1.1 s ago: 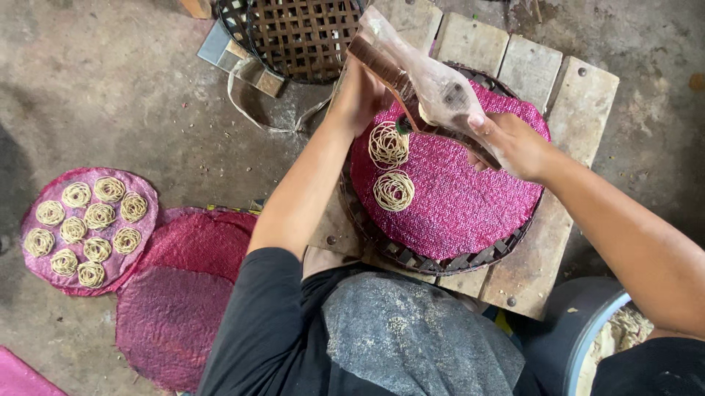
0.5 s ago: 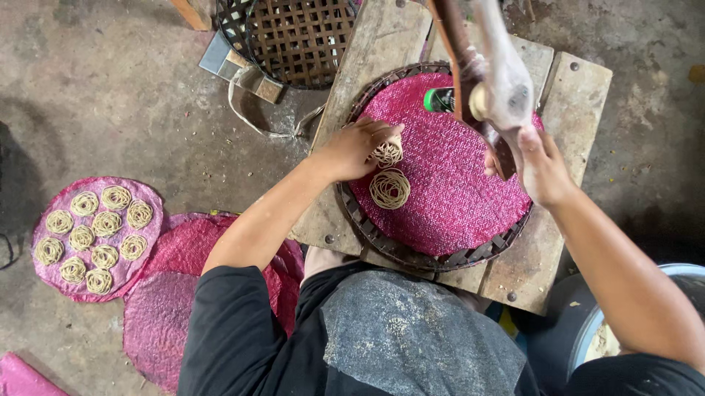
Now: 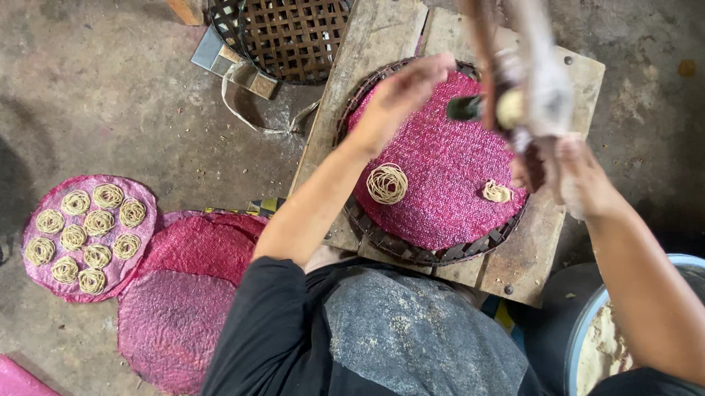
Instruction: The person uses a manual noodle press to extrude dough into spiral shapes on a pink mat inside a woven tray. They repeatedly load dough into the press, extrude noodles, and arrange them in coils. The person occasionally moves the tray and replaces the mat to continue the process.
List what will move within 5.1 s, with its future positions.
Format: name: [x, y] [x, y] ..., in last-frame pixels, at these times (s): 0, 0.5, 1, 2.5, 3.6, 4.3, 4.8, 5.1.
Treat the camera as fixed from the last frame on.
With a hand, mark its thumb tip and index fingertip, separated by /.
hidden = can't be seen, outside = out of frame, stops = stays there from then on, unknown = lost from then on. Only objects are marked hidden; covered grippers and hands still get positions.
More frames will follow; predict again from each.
wooden noodle press: [527, 101] [388, 107] [399, 102] [543, 108] [562, 175] [540, 168] [439, 132] [439, 135]
round woven tray: [432, 163] [432, 163] [432, 163] [431, 171] [467, 217] [480, 186] stops
round pink mat: [435, 158] [435, 158] [435, 158] [433, 167] [473, 208] [483, 177] stops
left hand: [436, 91]/[452, 58] [279, 44]/[315, 60] [295, 37]/[327, 53] [331, 130]/[352, 96] [376, 221]/[387, 190] [402, 184]/[414, 145] [332, 54]/[375, 75] [342, 67]/[376, 90]
right hand: [569, 139]/[514, 132] [420, 120]/[440, 157] [430, 111]/[449, 151] [569, 161]/[507, 147] [579, 233]/[520, 199] [559, 216]/[512, 197] [473, 145]/[485, 184] [469, 147]/[479, 174]

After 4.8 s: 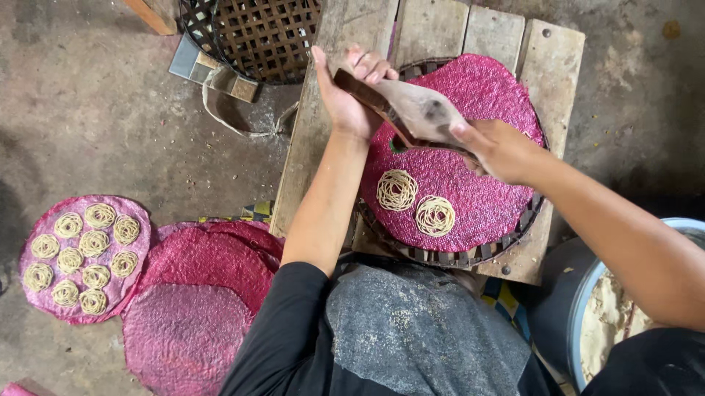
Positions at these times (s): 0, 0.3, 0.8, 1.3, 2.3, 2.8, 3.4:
wooden noodle press: [421, 114] [421, 118] [427, 104] [432, 88] [570, 136] [539, 143] [438, 146]
left hand: [307, 46]/[351, 63] [318, 59]/[354, 79] [324, 51]/[359, 62] [377, 78]/[393, 88] [397, 291]/[428, 271] outside [375, 189]/[365, 130]
right hand: [456, 124]/[472, 162] [451, 127]/[464, 153] [456, 112]/[479, 138] [462, 107]/[465, 117] [583, 198]/[528, 182] [557, 197]/[505, 180] [459, 206]/[458, 170]

